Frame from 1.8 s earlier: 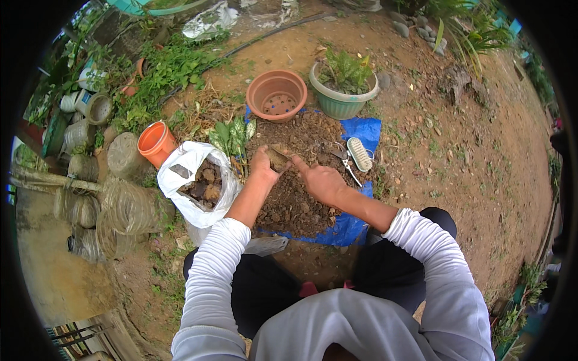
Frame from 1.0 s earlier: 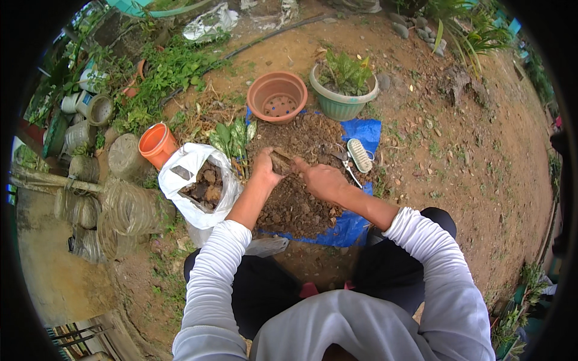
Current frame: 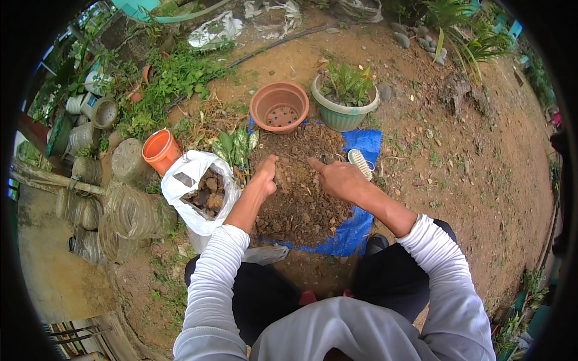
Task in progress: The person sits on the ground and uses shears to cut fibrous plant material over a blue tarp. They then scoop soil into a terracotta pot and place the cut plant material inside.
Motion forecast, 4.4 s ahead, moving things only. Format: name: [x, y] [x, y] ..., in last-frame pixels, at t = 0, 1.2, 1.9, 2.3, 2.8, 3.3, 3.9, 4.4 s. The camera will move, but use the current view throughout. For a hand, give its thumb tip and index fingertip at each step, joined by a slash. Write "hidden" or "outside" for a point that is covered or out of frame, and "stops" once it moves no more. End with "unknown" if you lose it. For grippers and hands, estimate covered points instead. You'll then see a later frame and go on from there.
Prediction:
right hand: [327, 178]/[314, 160] [324, 176]/[316, 157] [324, 180]/[317, 162] [322, 177]/[317, 159] [329, 177]/[320, 162] [324, 177]/[319, 159] [324, 177]/[321, 162] [328, 176]/[326, 164]

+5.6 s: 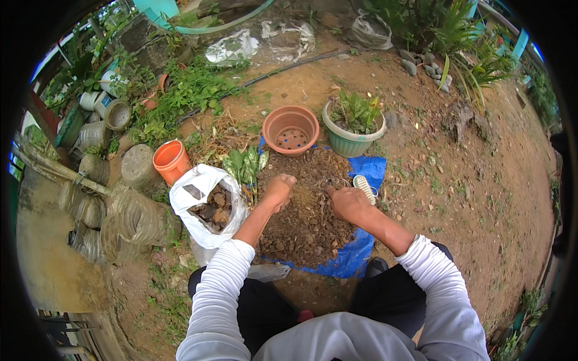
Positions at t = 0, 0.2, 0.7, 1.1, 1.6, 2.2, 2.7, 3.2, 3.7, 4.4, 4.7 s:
metal garden trowel: [317, 188] [317, 187] [317, 189] [319, 189] [325, 191] [318, 206] [318, 203] [318, 195] [320, 206] [321, 195] [322, 197]
left hand: [293, 178]/[295, 181] [294, 177]/[293, 186] [288, 181]/[285, 182] [290, 182]/[283, 185] [301, 194]/[294, 180] [307, 221]/[299, 185] [294, 204]/[292, 182] [305, 216]/[283, 187] [313, 200]/[302, 189] [270, 166]/[253, 163] [315, 207]/[295, 186]
right hand: [338, 199]/[333, 191] [337, 199]/[334, 192] [336, 199]/[333, 195] [337, 200]/[335, 197] [339, 202]/[337, 195] [317, 216]/[322, 208] [317, 210]/[316, 200] [323, 206]/[321, 195] [320, 213]/[321, 206] [326, 208]/[326, 197] [320, 208]/[323, 198]

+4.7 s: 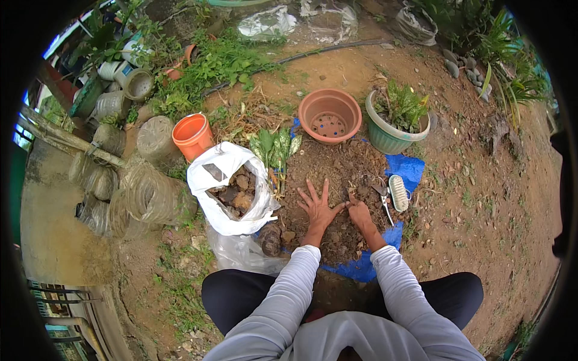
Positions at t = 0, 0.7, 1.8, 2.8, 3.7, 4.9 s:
metal garden trowel: [350, 192] [346, 195] [345, 198] [359, 199] [337, 203] [333, 175]
left hand: [342, 203]/[323, 178] [328, 176]/[318, 171] [340, 207]/[322, 183] [317, 174]/[311, 168] [301, 198]/[292, 188] [318, 151]/[308, 148]
right hand: [347, 204]/[350, 194] [343, 204]/[344, 192] [347, 207]/[347, 195] [364, 209]/[359, 198] [353, 207]/[347, 204] [339, 188]/[340, 175]

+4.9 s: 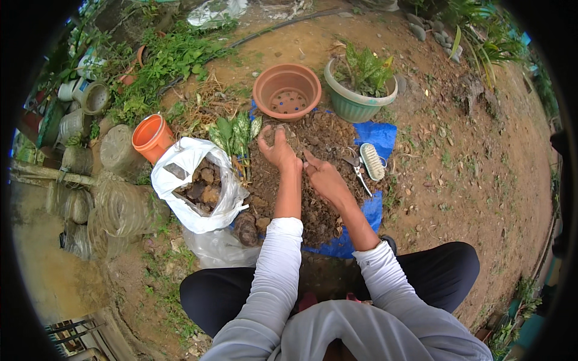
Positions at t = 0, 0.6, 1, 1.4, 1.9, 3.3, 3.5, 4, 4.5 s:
metal garden trowel: [299, 152] [299, 100] [311, 140] [335, 167] [312, 190] [332, 172] [327, 172] [303, 193] [298, 120]
left hand: [280, 128]/[269, 127] [266, 77]/[263, 82] [270, 112]/[267, 112] [267, 153]/[256, 150] [306, 181]/[289, 169] [284, 156]/[279, 144] [294, 167]/[288, 154] [290, 176]/[276, 173] [276, 103]/[257, 105]
right hand: [307, 165]/[307, 151] [309, 113]/[310, 97] [325, 163]/[326, 161] [340, 182]/[340, 172] [315, 197]/[314, 188] [348, 183]/[343, 176] [332, 185]/[329, 175] [307, 201]/[305, 191] [305, 140]/[304, 123]

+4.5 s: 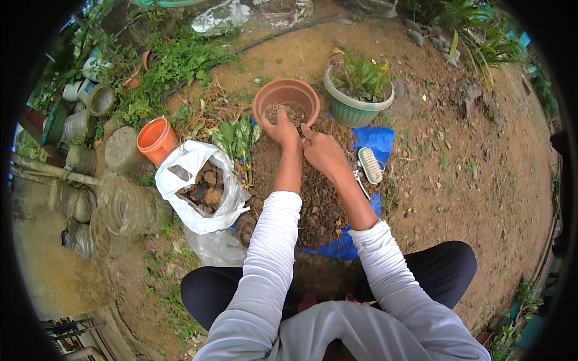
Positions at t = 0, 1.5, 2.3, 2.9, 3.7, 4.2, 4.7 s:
metal garden trowel: [301, 125] [321, 193] [299, 139] [314, 110] [322, 174] [307, 188] [296, 111]
left hand: [280, 108]/[262, 110] [304, 186]/[292, 174] [278, 118]/[269, 116] [263, 96]/[263, 97] [293, 177]/[278, 164] [292, 169]/[281, 163] [274, 94]/[264, 98]
right hand: [307, 143]/[307, 127] [321, 201]/[322, 191] [310, 151]/[310, 139] [328, 131]/[332, 124] [322, 184]/[322, 175] [311, 194]/[311, 187] [307, 127]/[306, 112]

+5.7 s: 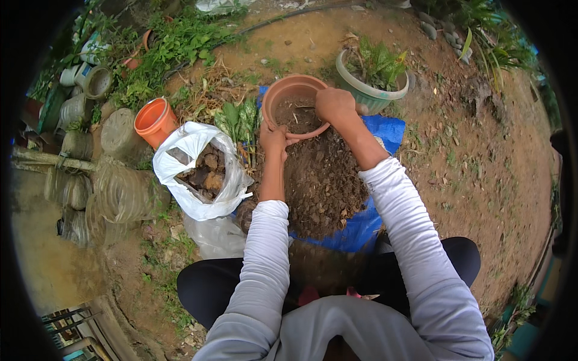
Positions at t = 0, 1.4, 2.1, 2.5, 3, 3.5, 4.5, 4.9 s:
metal garden trowel: [307, 107] [334, 182] [332, 173] [342, 177] [347, 154] [344, 163] [327, 166] [331, 162]
blue tarp with orange underside: [325, 190] [325, 190] [325, 190] [324, 188] [334, 179] [331, 176] [331, 194] [331, 194]
dark brown husk chunk: [246, 215] [246, 215] [246, 215] [246, 215] [246, 215] [246, 215] [256, 199] [284, 165]
left hand: [286, 126]/[276, 115] [333, 207]/[313, 182] [291, 180]/[284, 182] [337, 244]/[338, 236] [324, 196]/[320, 198] [338, 202]/[335, 202] [265, 204]/[257, 190] [287, 174]/[274, 158]
right hand: [323, 106]/[325, 104] [339, 191]/[337, 180] [349, 182]/[347, 170] [354, 195]/[357, 184] [359, 174]/[363, 164] [359, 176]/[360, 168] [345, 179]/[346, 171] [344, 174]/[345, 166]

